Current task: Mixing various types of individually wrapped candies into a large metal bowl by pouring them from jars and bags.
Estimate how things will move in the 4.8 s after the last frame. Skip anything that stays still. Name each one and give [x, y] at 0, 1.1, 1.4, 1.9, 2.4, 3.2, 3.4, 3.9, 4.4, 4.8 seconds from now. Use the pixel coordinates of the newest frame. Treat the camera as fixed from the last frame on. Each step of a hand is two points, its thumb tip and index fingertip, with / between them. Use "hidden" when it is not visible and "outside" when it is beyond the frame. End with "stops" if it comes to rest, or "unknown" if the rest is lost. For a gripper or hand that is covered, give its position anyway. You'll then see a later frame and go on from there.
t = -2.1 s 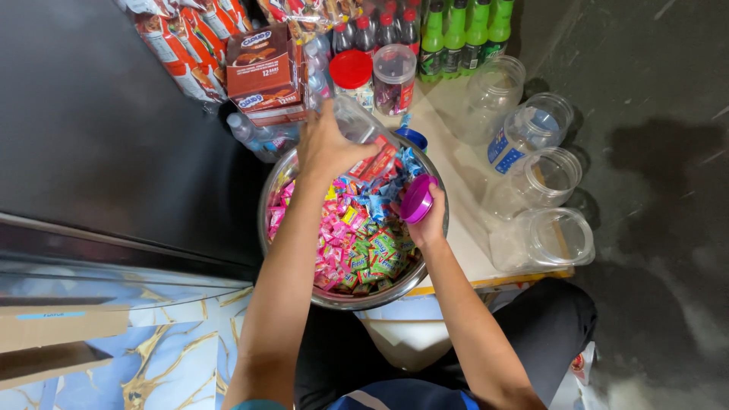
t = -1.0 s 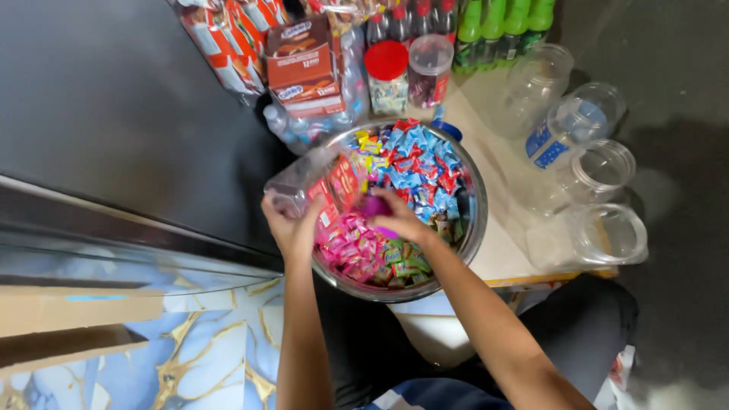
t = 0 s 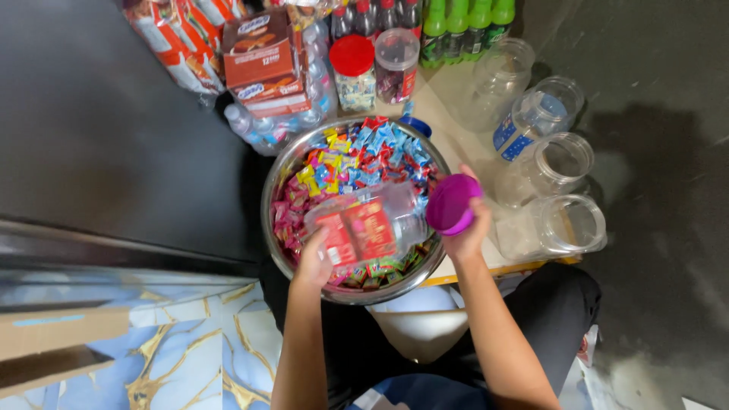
clear plastic jar with red label: [364, 228] [370, 208] [406, 191] [485, 146] [468, 137] [482, 135] stops
purple jar lid: [453, 204] [419, 123] [425, 113] stops
round clear jar with white and pink label: [396, 69] [396, 69] [396, 69] [396, 69] [396, 69] [403, 56] [403, 65] [415, 71] [408, 140] [382, 219]
translucent jar lid: [398, 48] [398, 48] [398, 48] [398, 48] [398, 48] [404, 39] [406, 46] [421, 51] [450, 116] [425, 214]
left hand: [324, 231]/[333, 220] [327, 221]/[364, 209] [360, 209]/[384, 199] [446, 182]/[437, 170] [453, 194]/[447, 178] [416, 180]/[431, 170] [389, 170]/[408, 157] [376, 141]/[388, 129] [355, 164]/[376, 152] [347, 224]/[338, 198]
right hand: [471, 199]/[456, 165] [428, 126]/[436, 135] [465, 142]/[445, 127] [501, 157]/[531, 100] [455, 147]/[481, 102] [392, 82]/[422, 44] [387, 82]/[417, 43] [406, 88]/[430, 68] [430, 153]/[455, 136] [418, 207]/[430, 183]

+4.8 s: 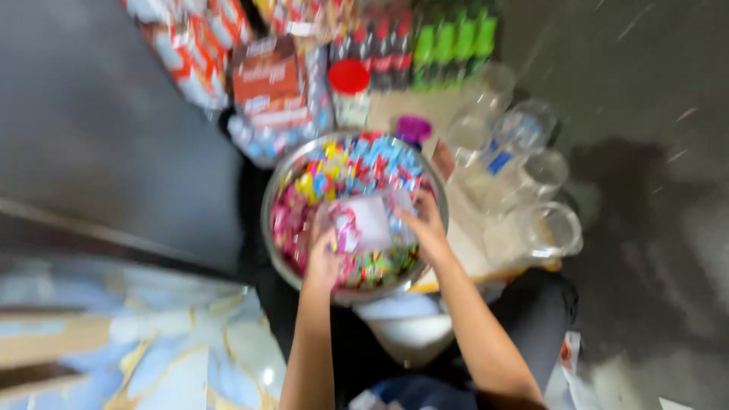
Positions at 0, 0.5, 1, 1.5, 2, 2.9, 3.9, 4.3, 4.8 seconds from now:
round clear jar with white and pink label: [363, 223] [344, 236] [341, 235] [366, 230] [358, 221] [390, 232] [460, 193] [458, 193] [470, 184]
translucent jar lid: [402, 216] [399, 214] [414, 227] [431, 222] [441, 221] [440, 222] [462, 172] [461, 176] [474, 160]
left hand: [330, 231]/[322, 207] [297, 233]/[324, 225] [312, 227]/[299, 207] [358, 226]/[329, 195] [351, 224]/[316, 188] [332, 226]/[362, 225] [456, 215]/[441, 191] [445, 212]/[436, 199] [439, 212]/[433, 200]
right hand: [397, 214]/[408, 193] [414, 233]/[409, 179] [435, 219]/[417, 202] [436, 215]/[437, 203] [449, 214]/[443, 205] [427, 254]/[442, 193] [449, 197]/[472, 148] [446, 197]/[470, 159] [454, 173]/[482, 145]

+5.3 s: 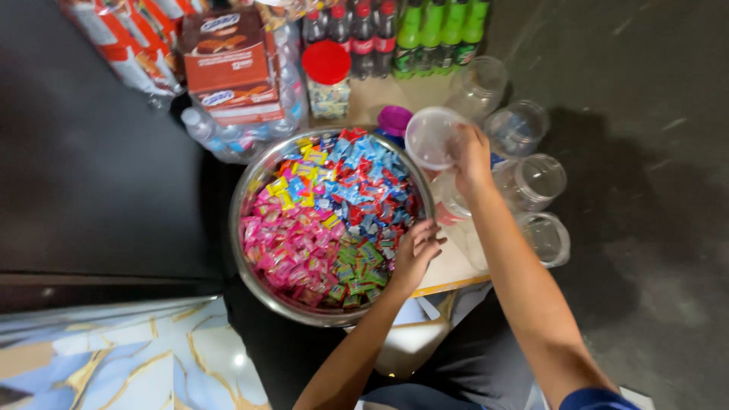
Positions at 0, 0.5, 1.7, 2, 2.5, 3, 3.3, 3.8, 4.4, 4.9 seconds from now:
translucent jar lid: [435, 138] [396, 124] stops
square clear jar with white label: [328, 91] [328, 91] [352, 89] [356, 178] [353, 242] [340, 249] [352, 255] [396, 282] [328, 246] [296, 211]
red jar lid: [326, 61] [326, 61] [377, 58] [398, 143] [399, 211] [390, 243] [396, 252] [424, 266] [382, 240] [405, 202]
bunch of pale blue-white wrapped candies: [328, 98] [328, 98] [345, 93] [352, 182] [353, 244] [336, 254] [347, 263] [391, 294] [324, 251] [297, 215]
left hand: [432, 242]/[429, 219] [407, 254]/[404, 238] [394, 240]/[389, 233] [340, 240]/[335, 223] [340, 272]/[326, 246] [301, 261]/[337, 254] [306, 262]/[351, 268] [346, 292]/[391, 289] [291, 261]/[306, 253] [264, 217]/[259, 209]
right hand: [459, 125]/[453, 127] [405, 113]/[408, 102] [356, 88]/[405, 47] [397, 183]/[410, 134] [398, 226]/[402, 197] [387, 275]/[376, 215] [404, 291]/[375, 230] [455, 304]/[405, 224] [390, 274]/[367, 215] [402, 235]/[397, 173]

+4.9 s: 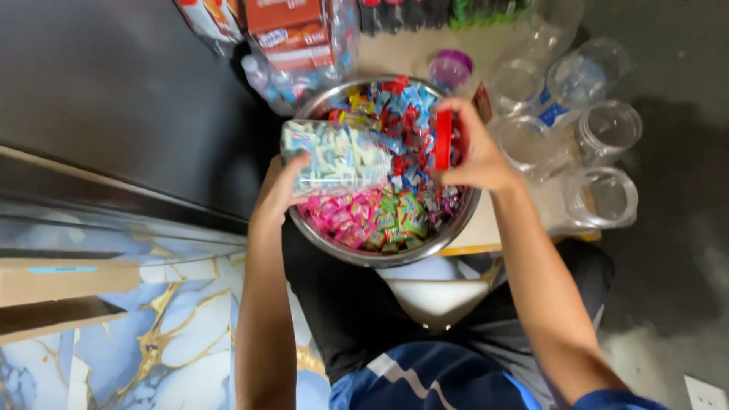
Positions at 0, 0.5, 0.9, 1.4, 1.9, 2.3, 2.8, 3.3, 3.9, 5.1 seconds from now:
square clear jar with white label: [336, 157] [345, 154] [346, 145] [341, 139] [347, 130] [347, 124] [350, 117] [317, 119] [419, 193] [533, 200]
red jar lid: [443, 141] [438, 163] [414, 182] [418, 174] [424, 171] [419, 173] [424, 170] [402, 169] [505, 222] [555, 201]
bunch of pale blue-white wrapped candies: [336, 158] [349, 157] [348, 148] [349, 148] [356, 149] [363, 162] [384, 158] stops
left hand: [304, 153]/[301, 150] [337, 153]/[294, 133] [343, 154]/[304, 113] [341, 154]/[297, 106] [346, 150]/[297, 87] [353, 145]/[301, 85] [353, 138]/[296, 80] [324, 142]/[260, 88] [358, 193]/[375, 186] [502, 201]/[478, 194]
right hand: [437, 177]/[437, 109] [428, 190]/[432, 140] [421, 182]/[415, 159] [432, 162]/[411, 151] [440, 161]/[418, 149] [436, 162]/[416, 151] [441, 159]/[422, 149] [392, 184]/[401, 133] [549, 213]/[503, 183] [525, 207]/[563, 189]

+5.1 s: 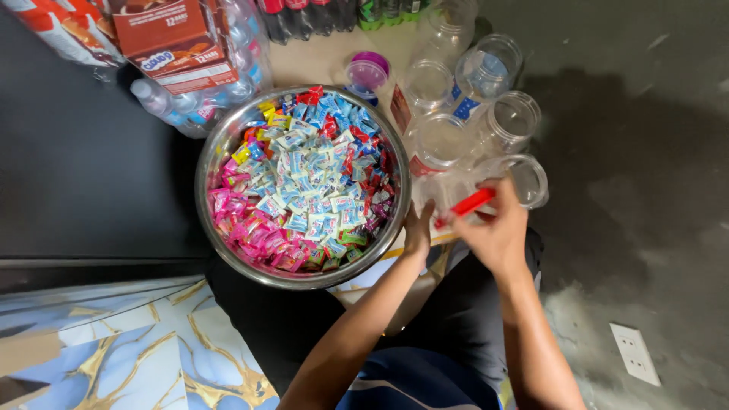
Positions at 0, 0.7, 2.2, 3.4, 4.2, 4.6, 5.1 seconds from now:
square clear jar with white label: [458, 196] [434, 201] stops
red jar lid: [467, 206] [360, 73] [343, 91] stops
bunch of pale blue-white wrapped candies: [308, 182] [308, 182] [281, 177] [273, 173] [281, 187] [280, 182] [282, 189]
left hand: [430, 202]/[409, 195] [336, 253]/[331, 239] [295, 186]/[282, 181] [267, 174]/[251, 169] [277, 187]/[267, 176] [270, 178]/[258, 182] [273, 186]/[267, 180]
right hand: [445, 212]/[476, 188] [374, 73]/[376, 70] [313, 186]/[318, 178] [292, 196]/[312, 197] [335, 169]/[333, 169] [285, 219]/[293, 200] [318, 175]/[321, 180]

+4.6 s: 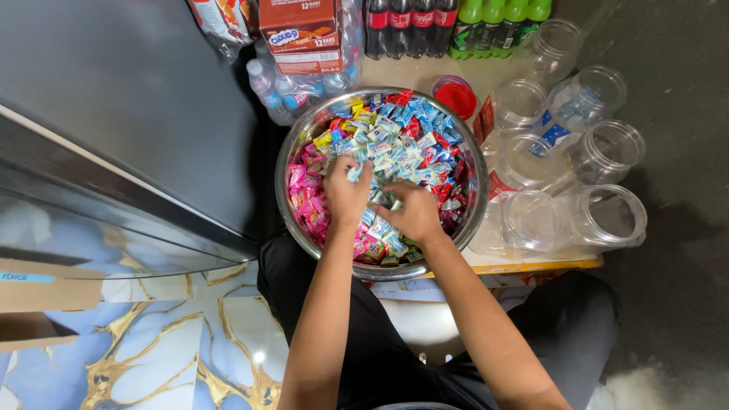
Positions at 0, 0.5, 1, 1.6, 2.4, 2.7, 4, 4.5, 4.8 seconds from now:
left hand: [369, 164]/[356, 167] [372, 171]/[369, 164] [378, 184]/[363, 176] [353, 166]/[348, 159] [370, 173]/[352, 158] [356, 165]/[352, 162] [366, 162]/[350, 145] [343, 167]/[343, 169] [329, 166]/[336, 163]
right hand: [375, 206]/[385, 190] [413, 172]/[414, 178] [378, 198]/[385, 178] [369, 207]/[378, 197] [418, 166]/[419, 161] [406, 168]/[409, 165] [407, 173]/[414, 169] [377, 183]/[375, 162] [380, 175]/[380, 174]

